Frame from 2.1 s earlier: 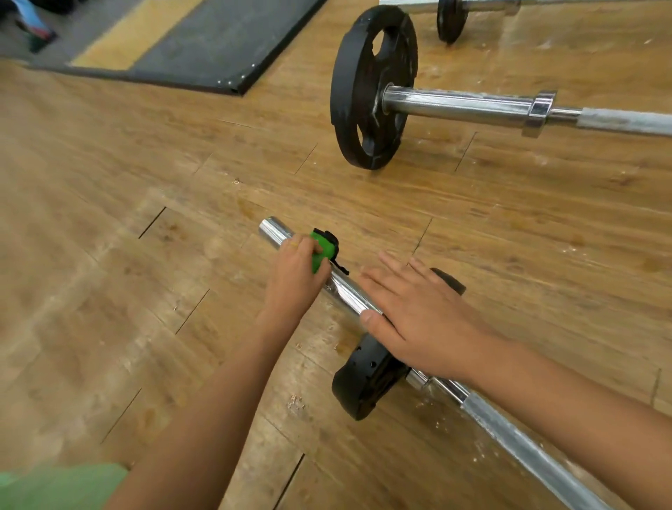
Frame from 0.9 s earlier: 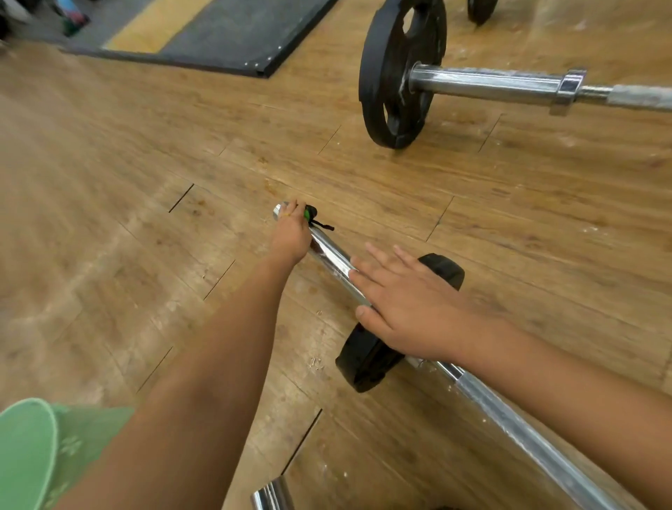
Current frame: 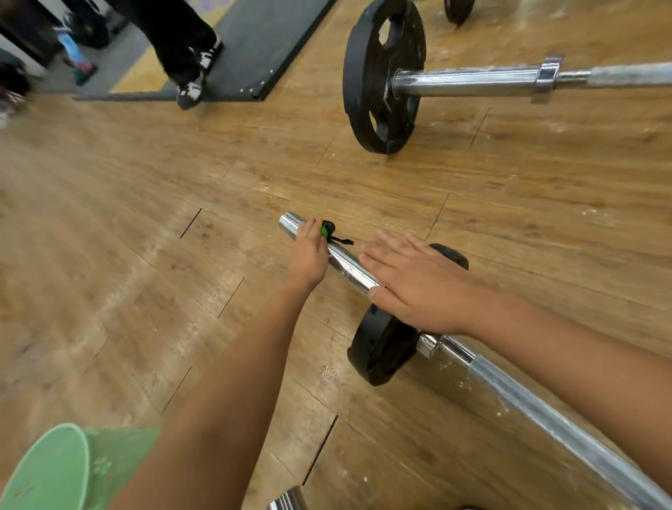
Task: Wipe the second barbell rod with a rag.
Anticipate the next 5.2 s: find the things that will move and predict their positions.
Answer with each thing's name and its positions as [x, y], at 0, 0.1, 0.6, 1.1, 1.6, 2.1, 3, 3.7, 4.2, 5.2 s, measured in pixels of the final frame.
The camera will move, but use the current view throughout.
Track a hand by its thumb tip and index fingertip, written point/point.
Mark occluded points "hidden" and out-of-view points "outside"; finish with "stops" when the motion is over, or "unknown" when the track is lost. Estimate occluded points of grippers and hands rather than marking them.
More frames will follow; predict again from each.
green scrub brush with black strap: [326, 230] [320, 224] [325, 221] [315, 231] [308, 238] [293, 246] [326, 230] [320, 209] [332, 198] [345, 180]
steel barbell with small black plate: [404, 334] [405, 335] [409, 329] [383, 353] [387, 351] [359, 375] [364, 357] [406, 318] [424, 295] [442, 274]
left hand: [318, 237]/[314, 219] [311, 228]/[309, 214] [318, 226]/[312, 210] [306, 235]/[306, 221] [301, 242]/[301, 237] [286, 250]/[281, 234] [318, 236]/[314, 216] [314, 211]/[312, 199] [326, 198]/[326, 188] [341, 182]/[339, 173]
right hand: [368, 287]/[356, 246] [368, 285]/[357, 245] [378, 272]/[367, 236] [353, 303]/[346, 258] [376, 299]/[375, 254] [345, 335]/[345, 281] [357, 293]/[385, 241] [399, 248]/[416, 205] [423, 220]/[442, 184] [433, 211]/[450, 172]

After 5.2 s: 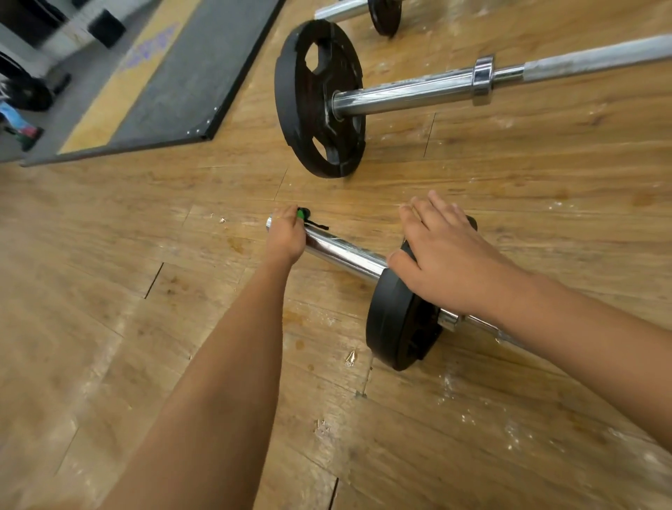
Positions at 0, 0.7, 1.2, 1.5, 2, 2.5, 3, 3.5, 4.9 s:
green scrub brush with black strap: [301, 215] [327, 214] [329, 225] [343, 237] [337, 240] [334, 254] [323, 262] [329, 274] [334, 290]
steel barbell with small black plate: [415, 312] [430, 293] [420, 310] [417, 325] [408, 344] [378, 382] [382, 364] [373, 382] [359, 408]
left hand: [297, 218]/[294, 207] [321, 218]/[321, 206] [324, 229]/[324, 217] [339, 245]/[339, 230] [330, 245]/[329, 229] [326, 259]/[326, 242] [315, 266]/[315, 247] [321, 278]/[320, 257] [324, 300]/[323, 275]
right hand: [391, 245]/[402, 198] [409, 219]/[422, 177] [396, 240]/[410, 191] [386, 255]/[398, 203] [377, 274]/[390, 217] [356, 311]/[368, 247] [373, 298]/[402, 244] [360, 319]/[389, 257] [351, 345]/[374, 280]

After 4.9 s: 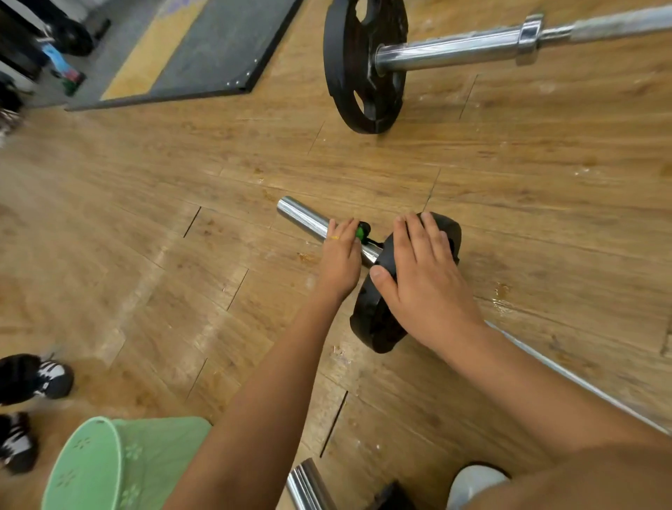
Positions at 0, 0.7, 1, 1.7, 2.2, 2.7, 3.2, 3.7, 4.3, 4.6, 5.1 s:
green scrub brush with black strap: [361, 231] [374, 214] [376, 213] [390, 202] [398, 198] [408, 185] [416, 173] [422, 185] [404, 193] [399, 201] [393, 217]
steel barbell with small black plate: [378, 313] [412, 278] [392, 288] [421, 267] [433, 253] [427, 247] [449, 226] [443, 230] [408, 262] [392, 280] [405, 271]
left hand: [352, 239]/[352, 218] [366, 218]/[366, 202] [367, 219]/[371, 207] [381, 206]/[385, 194] [392, 207]/[394, 188] [401, 190]/[404, 178] [406, 179]/[409, 162] [416, 197]/[418, 170] [397, 199]/[402, 180] [392, 203]/[398, 189] [387, 224]/[387, 199]
right hand: [377, 262]/[402, 212] [412, 214]/[437, 178] [389, 240]/[411, 190] [418, 204]/[436, 164] [432, 189]/[448, 152] [426, 193]/[455, 146] [449, 166]/[477, 128] [444, 174]/[473, 132] [410, 217]/[438, 163] [392, 244]/[419, 186] [408, 223]/[446, 177]

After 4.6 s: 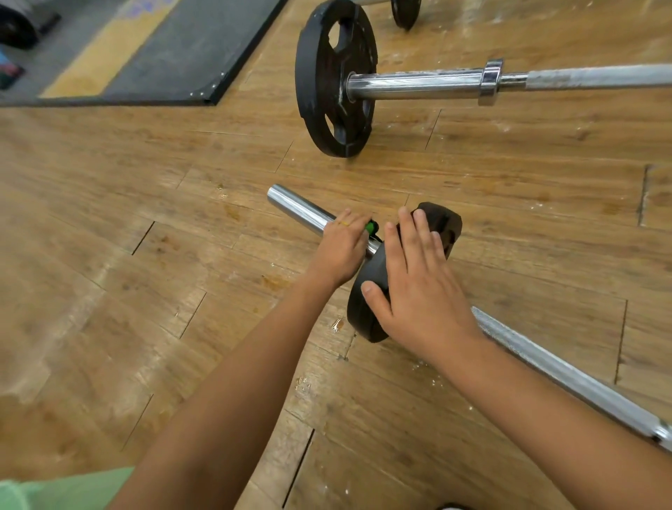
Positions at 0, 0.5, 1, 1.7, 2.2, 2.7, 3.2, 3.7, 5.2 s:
green scrub brush with black strap: [371, 227] [364, 244] [353, 257] [349, 273] [339, 279] [336, 267] [331, 236] [483, 335] [487, 286]
steel barbell with small black plate: [365, 313] [379, 304] [360, 329] [355, 339] [353, 327] [365, 324] [391, 338] [391, 338] [496, 320]
left hand: [364, 230]/[369, 215] [358, 251]/[359, 225] [344, 265]/[347, 238] [339, 275]/[346, 254] [334, 294]/[334, 263] [328, 280]/[334, 253] [308, 265]/[319, 218] [493, 370]/[466, 314] [439, 306]/[482, 264]
right hand: [366, 275]/[394, 217] [382, 255]/[420, 208] [359, 286]/[397, 228] [343, 313]/[388, 239] [329, 332]/[379, 252] [371, 328]/[405, 251] [462, 350]/[482, 273] outside outside

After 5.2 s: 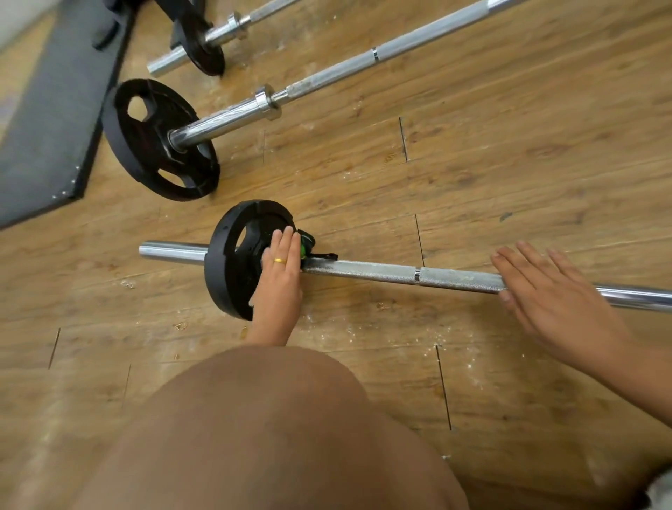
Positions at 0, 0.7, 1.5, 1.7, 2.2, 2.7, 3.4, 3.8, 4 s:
green scrub brush with black strap: [303, 246] [287, 245] [289, 242] [276, 242] [293, 226] [291, 236] [288, 254] stops
steel barbell with small black plate: [326, 267] [322, 261] [323, 259] [315, 256] [321, 246] [321, 249] [318, 260] [316, 266] [316, 270]
left hand: [280, 276]/[289, 233] [272, 265]/[275, 227] [272, 268]/[273, 228] [259, 269]/[262, 232] [281, 240]/[279, 206] [279, 261]/[278, 220] [274, 276]/[275, 239] [273, 274]/[273, 238] [272, 270]/[271, 234]
right hand: [507, 291]/[505, 259] [508, 285]/[504, 252] [508, 286]/[504, 251] [508, 285]/[506, 251] [488, 282]/[479, 243] [488, 287]/[478, 246] [487, 307]/[478, 260] [485, 319]/[477, 269] [488, 324]/[476, 274]

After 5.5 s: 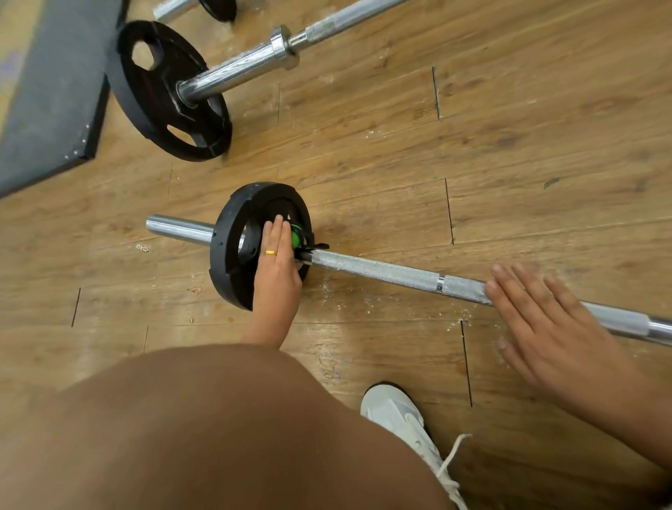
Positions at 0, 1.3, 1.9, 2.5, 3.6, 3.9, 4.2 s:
green scrub brush with black strap: [296, 239] [312, 185] [314, 170] [336, 184] [336, 202] stops
steel barbell with small black plate: [329, 260] [347, 192] [347, 194] [361, 199] [356, 219] stops
left hand: [282, 262]/[281, 223] [294, 214]/[297, 173] [294, 194]/[298, 151] [316, 212]/[322, 168] [321, 225]/[322, 186] [316, 222]/[318, 184] [314, 220]/[315, 181]
right hand: [503, 334]/[500, 277] [518, 239]/[513, 183] [517, 247]/[516, 188] [515, 252]/[516, 190] [506, 285]/[509, 219] stops

